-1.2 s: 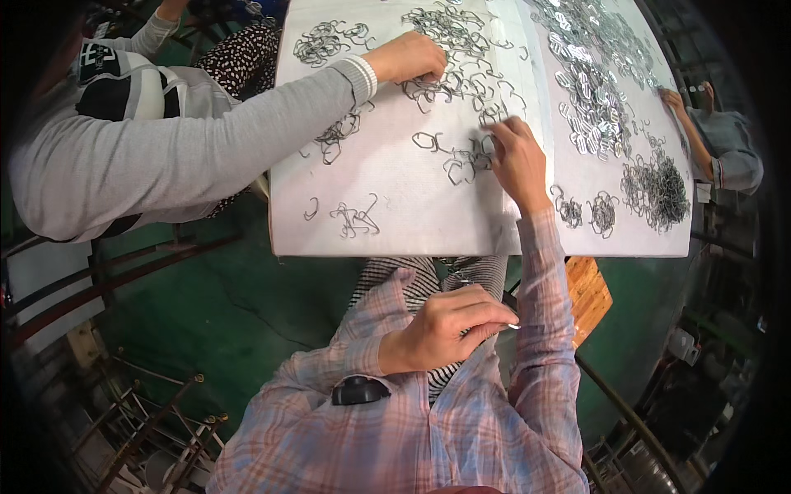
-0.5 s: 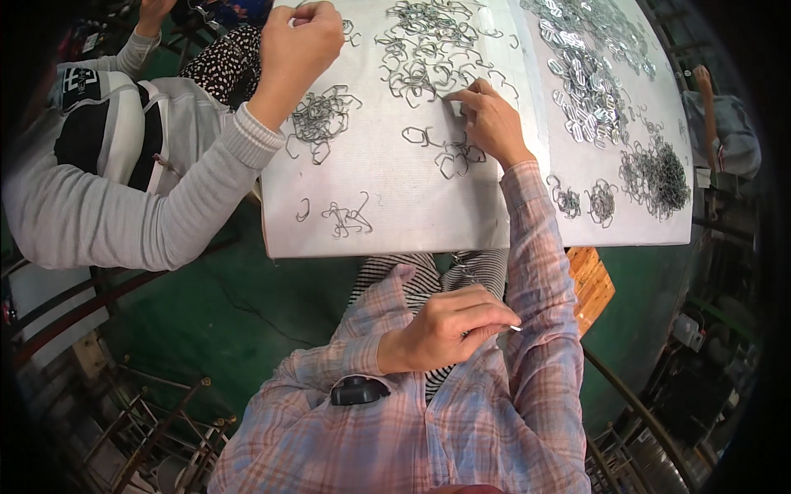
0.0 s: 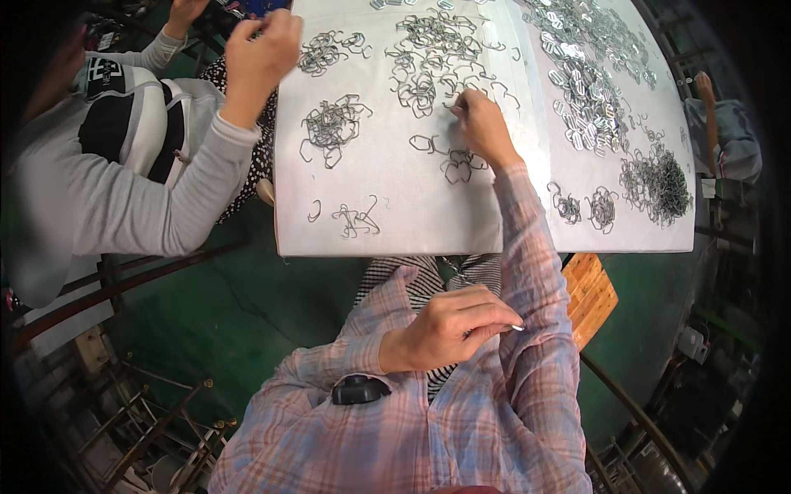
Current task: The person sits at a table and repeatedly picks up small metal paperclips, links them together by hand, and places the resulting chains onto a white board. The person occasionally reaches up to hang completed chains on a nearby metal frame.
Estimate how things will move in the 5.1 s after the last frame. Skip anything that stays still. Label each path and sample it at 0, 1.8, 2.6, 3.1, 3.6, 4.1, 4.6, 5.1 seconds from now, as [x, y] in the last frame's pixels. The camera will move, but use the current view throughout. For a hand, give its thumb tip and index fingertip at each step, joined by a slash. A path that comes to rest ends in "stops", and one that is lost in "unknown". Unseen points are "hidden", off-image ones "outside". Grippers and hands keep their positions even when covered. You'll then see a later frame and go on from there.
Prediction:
long chain of metal buckles and hooks: [515, 327] outside outside outside stops
left hand: [503, 326]/[514, 321] [558, 225]/[593, 240] [565, 208]/[594, 226] stops

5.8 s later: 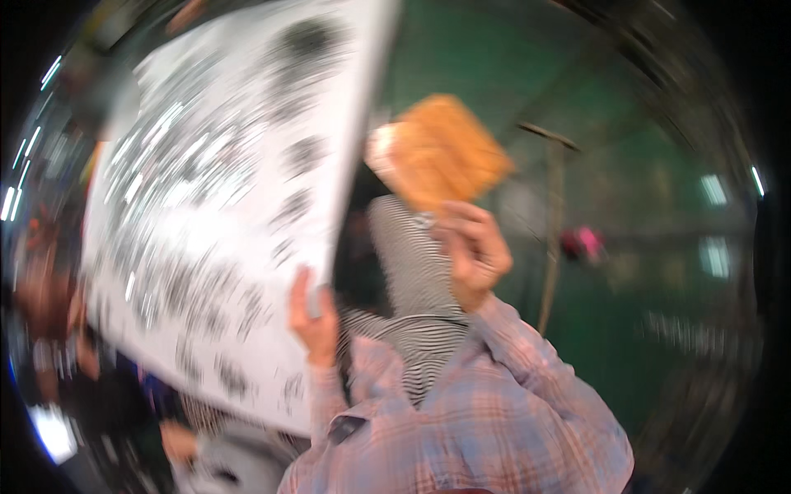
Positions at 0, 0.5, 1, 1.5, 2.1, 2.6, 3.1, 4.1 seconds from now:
short chain of metal buckles and hooks: [424, 221] [278, 308] [324, 310] [335, 297] [360, 299] [317, 302] [335, 344] [357, 327]
flat oval metal buckle: hidden hidden hidden hidden [246, 205] [308, 304] hidden hidden
left hand: [323, 288]/[311, 268] [317, 366]/[299, 356] [312, 323]/[292, 312] [259, 200]/[243, 189] [263, 219]/[254, 209] [312, 315]/[301, 305] [338, 352]/[328, 347] [362, 333]/[353, 327]
right hand: [446, 229]/[448, 223] [287, 303]/[279, 303] [332, 311]/[325, 309] [342, 293]/[332, 289] [363, 296]/[358, 295] [328, 306]/[325, 303] [269, 285]/[270, 282] [298, 284]/[298, 284]

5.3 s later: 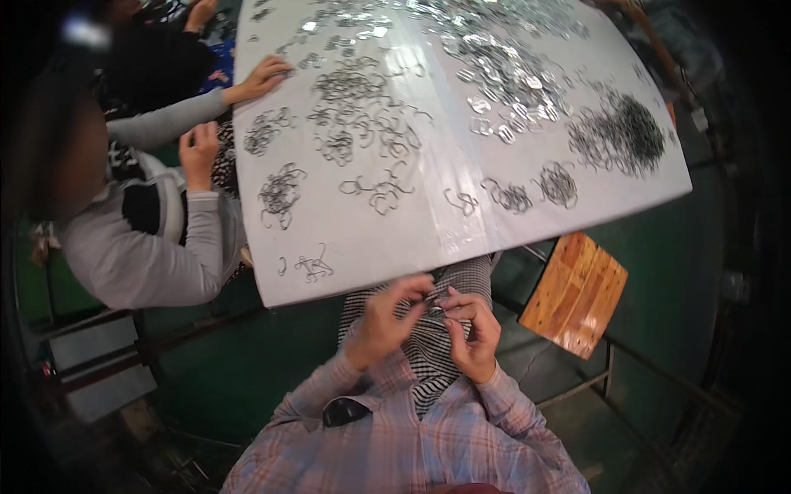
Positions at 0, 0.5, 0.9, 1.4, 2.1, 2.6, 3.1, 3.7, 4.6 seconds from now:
short chain of metal buckles and hooks: [435, 303] [444, 297] [450, 290] [430, 302] [419, 308] [415, 304] [411, 307] [417, 312] [428, 308]
flat oval metal buckle: hidden [481, 119] [450, 253] [426, 301] hidden hidden hidden hidden hidden
bent wire hook: hidden hidden hidden hidden [417, 199] [421, 270] [416, 309] [419, 312] hidden
left hand: [425, 303]/[427, 287] [482, 132]/[483, 120] [442, 263]/[456, 249] [419, 304]/[426, 292] [409, 316]/[417, 307] [410, 315]/[413, 302] [405, 313]/[408, 300] [408, 321]/[411, 301] [497, 143]/[499, 136]
right hand: [446, 319]/[449, 317] [449, 309]/[452, 307] [448, 300]/[450, 298] [434, 304]/[437, 302] [421, 202]/[424, 198] [421, 262]/[423, 263] [420, 319]/[423, 315] [422, 319]/[426, 317] [426, 316]/[430, 314]

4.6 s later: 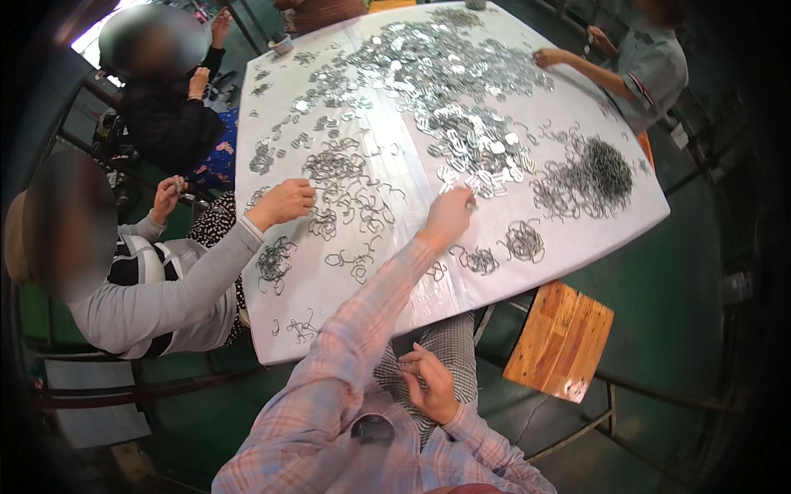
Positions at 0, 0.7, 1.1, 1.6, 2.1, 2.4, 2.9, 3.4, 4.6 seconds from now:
short chain of metal buckles and hooks: [405, 364] [396, 357] [391, 358] [397, 364] [393, 363] [396, 366] [395, 360] [393, 354] [393, 365]
flat oval metal buckle: [471, 200] [394, 350] [389, 355] hidden hidden hidden hidden hidden hidden
bent wire hook: hidden hidden hidden hidden [379, 249] [390, 229] [398, 257] [400, 361] hidden
left hand: [469, 209]/[471, 202] [389, 358]/[391, 344] [384, 360]/[385, 349] [385, 365]/[387, 359] [389, 368]/[391, 361] [391, 370]/[393, 363] [390, 367]/[392, 357] [388, 361]/[387, 350] [368, 349]/[375, 328]
right hand: [403, 372]/[406, 369] [400, 365]/[402, 364] [400, 366]/[399, 364] [399, 371]/[401, 362] [388, 257]/[387, 256] [400, 230]/[392, 224] [410, 265]/[400, 256] [407, 364]/[409, 361] [394, 375]/[396, 375]

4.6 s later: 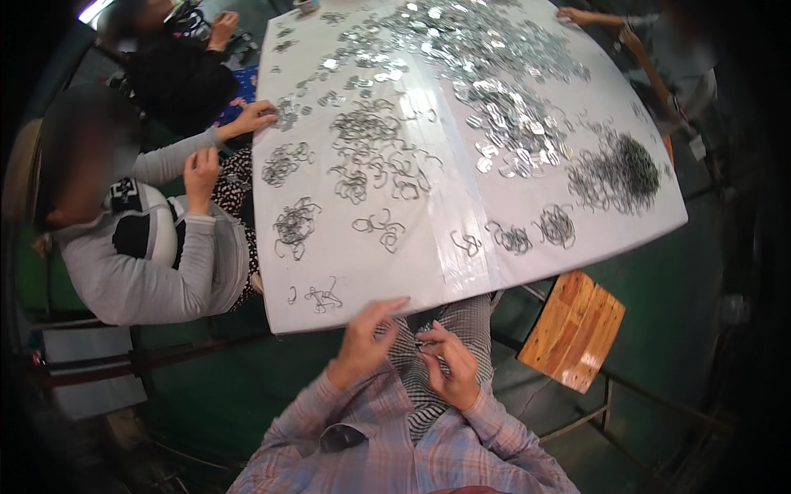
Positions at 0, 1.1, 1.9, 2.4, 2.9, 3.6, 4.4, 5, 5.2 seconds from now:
short chain of metal buckles and hooks: [421, 342] [424, 330] [423, 344] [419, 346] [425, 340] [415, 335] [418, 339] [418, 332] [418, 325]
flat oval metal buckle: hidden [425, 303] [419, 342] hidden hidden hidden hidden hidden hidden
flat oval metal buckle: hidden hidden hidden hidden hidden hidden hidden [421, 294] [418, 318]
bent wire hook: hidden hidden hidden hidden [412, 229] [426, 337] hidden hidden hidden
left hand: [394, 323]/[404, 302] [423, 307]/[430, 297] [414, 345]/[422, 333] [411, 350]/[418, 342] [417, 346]/[424, 336] [409, 340]/[409, 326] [464, 186]/[461, 177] [419, 302]/[420, 285] [411, 327]/[410, 315]
right hand: [422, 353]/[425, 352] [429, 340]/[432, 339] [426, 350]/[428, 344] [414, 232]/[415, 230] [418, 224]/[415, 216] [429, 343]/[434, 340] [419, 347]/[425, 344] [419, 343]/[424, 338] [419, 339]/[423, 336]

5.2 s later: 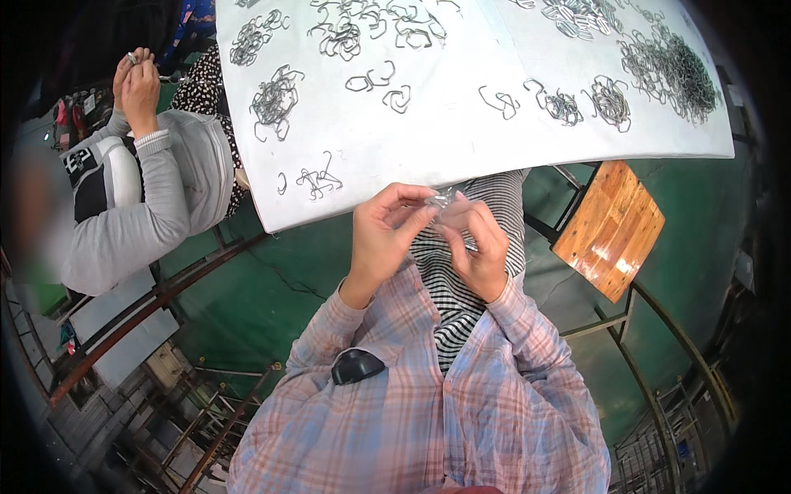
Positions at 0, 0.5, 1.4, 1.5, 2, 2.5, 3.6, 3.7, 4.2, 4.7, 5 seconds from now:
short chain of metal buckles and hooks: [440, 207] [427, 223] [430, 214] [430, 214] [430, 211] [422, 210] [422, 231] [429, 225] [447, 206] [447, 210] [441, 212]
flat oval metal buckle: hidden hidden hidden hidden hidden hidden [503, 9] [520, 4] [481, 115] [445, 203] [437, 208]
left hand: [431, 210]/[429, 194] [418, 228]/[420, 217] [424, 226]/[418, 211] [424, 225]/[419, 210] [423, 219]/[418, 204] [414, 217]/[409, 203] [504, 14]/[510, 8] [519, 11]/[519, 2] [477, 123]/[479, 112] [436, 212]/[441, 194] [430, 218]/[434, 200]
right hand: [442, 225]/[448, 222] [459, 172]/[453, 161] [447, 222]/[449, 218] [442, 219]/[447, 214] [436, 224]/[441, 218] [429, 229]/[433, 224] [432, 239]/[435, 236] [435, 238]/[437, 235] [448, 220]/[453, 221] stops

